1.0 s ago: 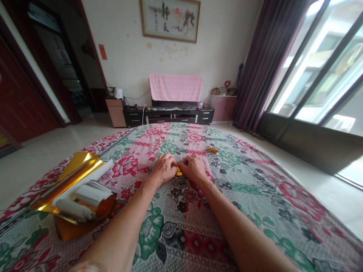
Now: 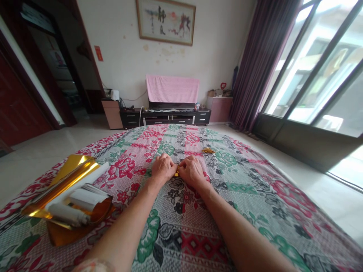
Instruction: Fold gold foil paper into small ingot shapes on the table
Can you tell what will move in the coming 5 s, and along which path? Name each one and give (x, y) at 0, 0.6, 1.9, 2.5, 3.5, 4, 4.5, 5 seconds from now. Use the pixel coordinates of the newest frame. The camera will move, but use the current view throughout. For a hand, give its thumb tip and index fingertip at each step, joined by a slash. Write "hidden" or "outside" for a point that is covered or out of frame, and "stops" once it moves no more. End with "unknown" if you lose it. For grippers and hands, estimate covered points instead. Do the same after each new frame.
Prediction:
small gold foil sheet with white backing: (176, 174) (175, 171) (179, 169) (180, 167) (179, 168) stops
left hand: (174, 164)/(172, 167) (166, 164)/(173, 163) (175, 169)/(176, 171) (176, 170)/(175, 171) (174, 170)/(177, 170) (172, 166)/(176, 167) (172, 167)/(175, 167) (172, 169)/(174, 169)

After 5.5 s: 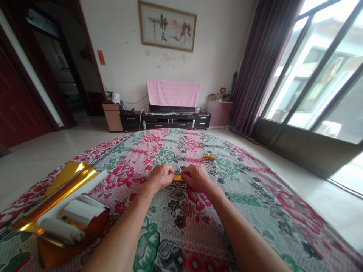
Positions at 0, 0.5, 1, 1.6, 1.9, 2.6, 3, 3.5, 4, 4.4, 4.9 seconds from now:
left hand: (172, 175)/(174, 177) (172, 175)/(173, 176) (172, 175)/(174, 176) (172, 176)/(176, 177) (172, 176)/(176, 177) (172, 175)/(176, 177) (179, 178)/(176, 177) (170, 179)/(174, 178) (170, 178)/(172, 177) (172, 179)/(174, 176) (174, 180)/(175, 177)

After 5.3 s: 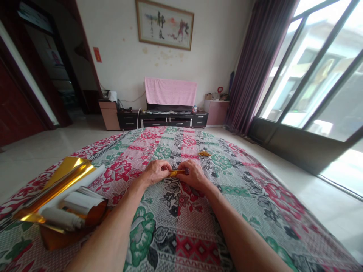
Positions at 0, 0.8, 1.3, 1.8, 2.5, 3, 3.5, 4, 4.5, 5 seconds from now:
right hand: (179, 175)/(179, 171) (181, 171)/(179, 171) (183, 168)/(179, 171) (184, 171)/(178, 173) (184, 173)/(179, 175) (184, 173)/(180, 175) (182, 174)/(180, 177) (183, 173)/(183, 177) stops

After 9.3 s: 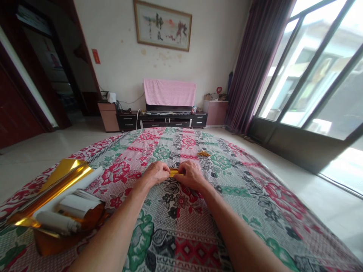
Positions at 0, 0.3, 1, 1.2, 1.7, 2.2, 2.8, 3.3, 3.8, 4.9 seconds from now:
small gold foil sheet with white backing: (174, 173) (174, 174) (173, 172) (174, 167) (173, 163) (171, 163) (170, 161) (170, 161) (172, 159) (172, 172)
left hand: (167, 174)/(169, 174) (170, 175)/(170, 175) (164, 174)/(167, 172) (165, 166)/(163, 163) (173, 164)/(172, 166) (171, 164)/(171, 165) (170, 164)/(171, 163) (169, 166)/(171, 163) (171, 164)/(173, 161) (170, 169)/(174, 164)
right hand: (176, 175)/(180, 174) (177, 175)/(179, 173) (182, 168)/(180, 170) (183, 165)/(181, 167) (181, 162)/(180, 164) (178, 165)/(175, 164) (175, 168)/(173, 166) (174, 169)/(173, 168) (176, 168)/(173, 168) (179, 164)/(176, 168)

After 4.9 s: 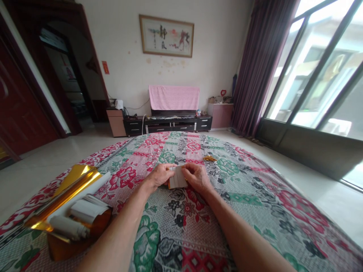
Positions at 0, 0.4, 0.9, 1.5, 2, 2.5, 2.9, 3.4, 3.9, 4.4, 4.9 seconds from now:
small gold foil sheet with white backing: (178, 178) (176, 182) (177, 185) (179, 185) (176, 184) (179, 186) (182, 186) stops
left hand: (176, 174)/(180, 169) (173, 177)/(178, 166) (175, 177)/(181, 170) (175, 176)/(182, 163) (171, 173)/(173, 172) (175, 180)/(178, 179) (177, 183)/(179, 182) stops
right hand: (184, 169)/(182, 173) (183, 174)/(177, 174) (182, 177)/(173, 178) (182, 172)/(179, 167) (183, 174)/(178, 169) (181, 174)/(177, 170) (195, 168)/(189, 167) (193, 171)/(186, 169) (194, 175)/(197, 183) (190, 177)/(191, 184) (188, 175)/(188, 181)

